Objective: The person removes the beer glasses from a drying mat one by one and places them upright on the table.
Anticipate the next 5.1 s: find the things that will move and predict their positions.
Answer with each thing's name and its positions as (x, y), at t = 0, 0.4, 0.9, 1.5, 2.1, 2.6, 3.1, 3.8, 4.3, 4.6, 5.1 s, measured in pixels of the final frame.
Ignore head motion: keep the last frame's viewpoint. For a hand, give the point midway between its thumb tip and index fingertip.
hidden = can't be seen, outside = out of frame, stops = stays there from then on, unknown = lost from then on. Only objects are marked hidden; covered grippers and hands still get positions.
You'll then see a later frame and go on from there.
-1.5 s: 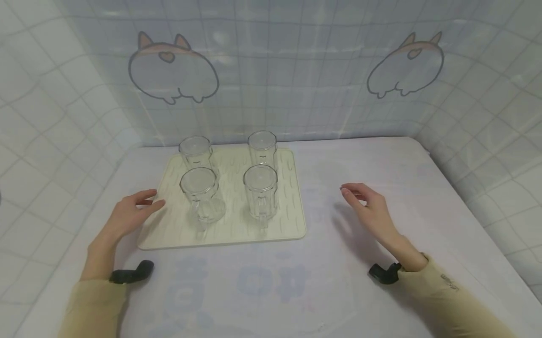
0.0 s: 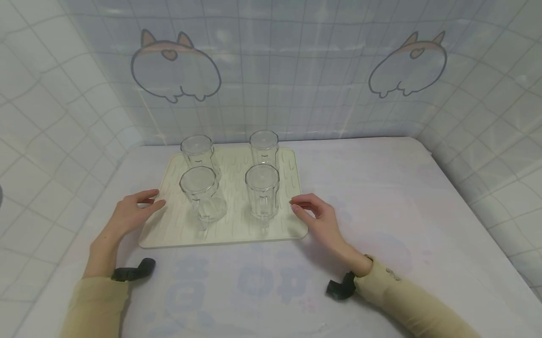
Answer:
clear glass beer mug: (263, 193) (263, 193) (263, 193) (263, 192) (262, 191) (262, 191) (266, 190) (272, 188) (278, 188) (281, 188) (286, 189)
right hand: (286, 206) (274, 211) (261, 216) (255, 215) (255, 216) (255, 216) (258, 216) (264, 215) (269, 215) (272, 217) (277, 217)

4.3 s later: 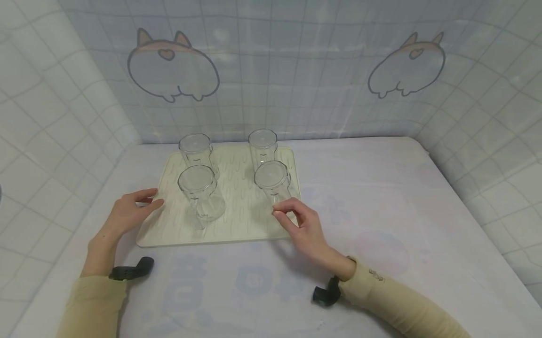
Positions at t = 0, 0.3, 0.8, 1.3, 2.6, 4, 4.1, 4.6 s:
left hand: (148, 197) (148, 197) (148, 197) (149, 196) (152, 175) (220, 185) (223, 186) (245, 185)

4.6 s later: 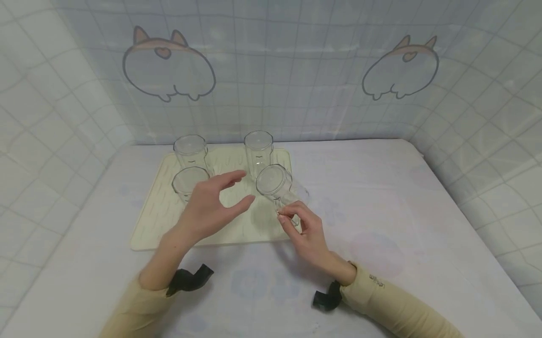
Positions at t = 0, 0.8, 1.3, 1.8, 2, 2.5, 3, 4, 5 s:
clear glass beer mug: (282, 190) (281, 190) (278, 192) (276, 194) (276, 195) (275, 196) (274, 194) (273, 186) (271, 179)
left hand: (241, 187) (259, 188) (260, 187) (261, 188) (261, 189) (261, 192) (260, 191) (255, 185) (249, 178)
right hand: (271, 219) (270, 220) (268, 224) (267, 227) (265, 229) (264, 230) (266, 229) (271, 219) (285, 209)

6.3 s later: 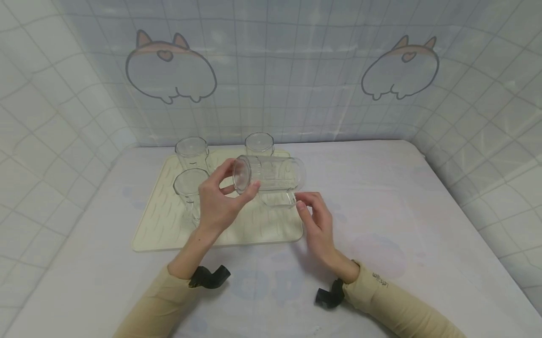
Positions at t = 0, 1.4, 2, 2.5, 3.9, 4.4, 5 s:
clear glass beer mug: (269, 175) (272, 175) (275, 174) (280, 174) (281, 180) (280, 181) (278, 183)
left hand: (241, 174) (244, 176) (249, 181) (253, 186) (259, 200) (260, 204) (260, 206)
right hand: (290, 201) (286, 206) (291, 202) (299, 196) (300, 193) (296, 193) (292, 196)

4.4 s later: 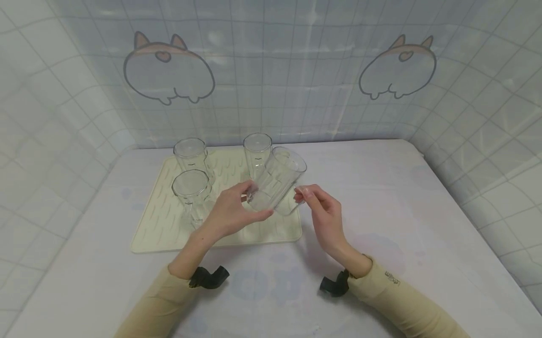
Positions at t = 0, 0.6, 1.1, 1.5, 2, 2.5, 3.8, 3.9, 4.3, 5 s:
clear glass beer mug: (277, 180) (275, 182) (276, 185) (275, 186) (281, 186) (286, 184) (301, 173) (303, 173) (310, 165) (326, 161)
left hand: (257, 204) (258, 205) (260, 209) (259, 207) (252, 196) (220, 172) (137, 178) (138, 182) (138, 187) (142, 188)
right hand: (293, 192) (289, 194) (288, 200) (288, 200) (291, 198) (295, 195) (309, 181) (310, 180) (317, 175) (333, 165)

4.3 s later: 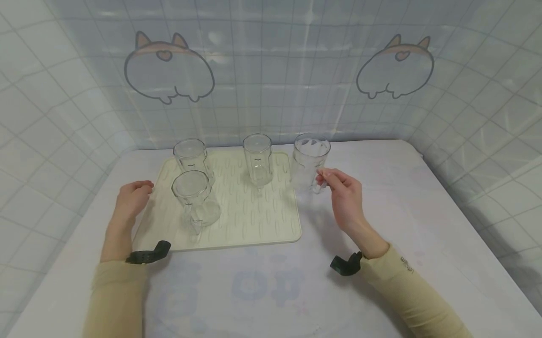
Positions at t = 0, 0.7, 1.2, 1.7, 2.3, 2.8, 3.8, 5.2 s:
clear glass beer mug: (308, 162) (324, 159) (342, 154) (358, 151) (370, 150) (381, 150) (395, 154) (398, 155)
right hand: (315, 173) (331, 163) (348, 159) (365, 155) (378, 153) (389, 153) (405, 157) (409, 159)

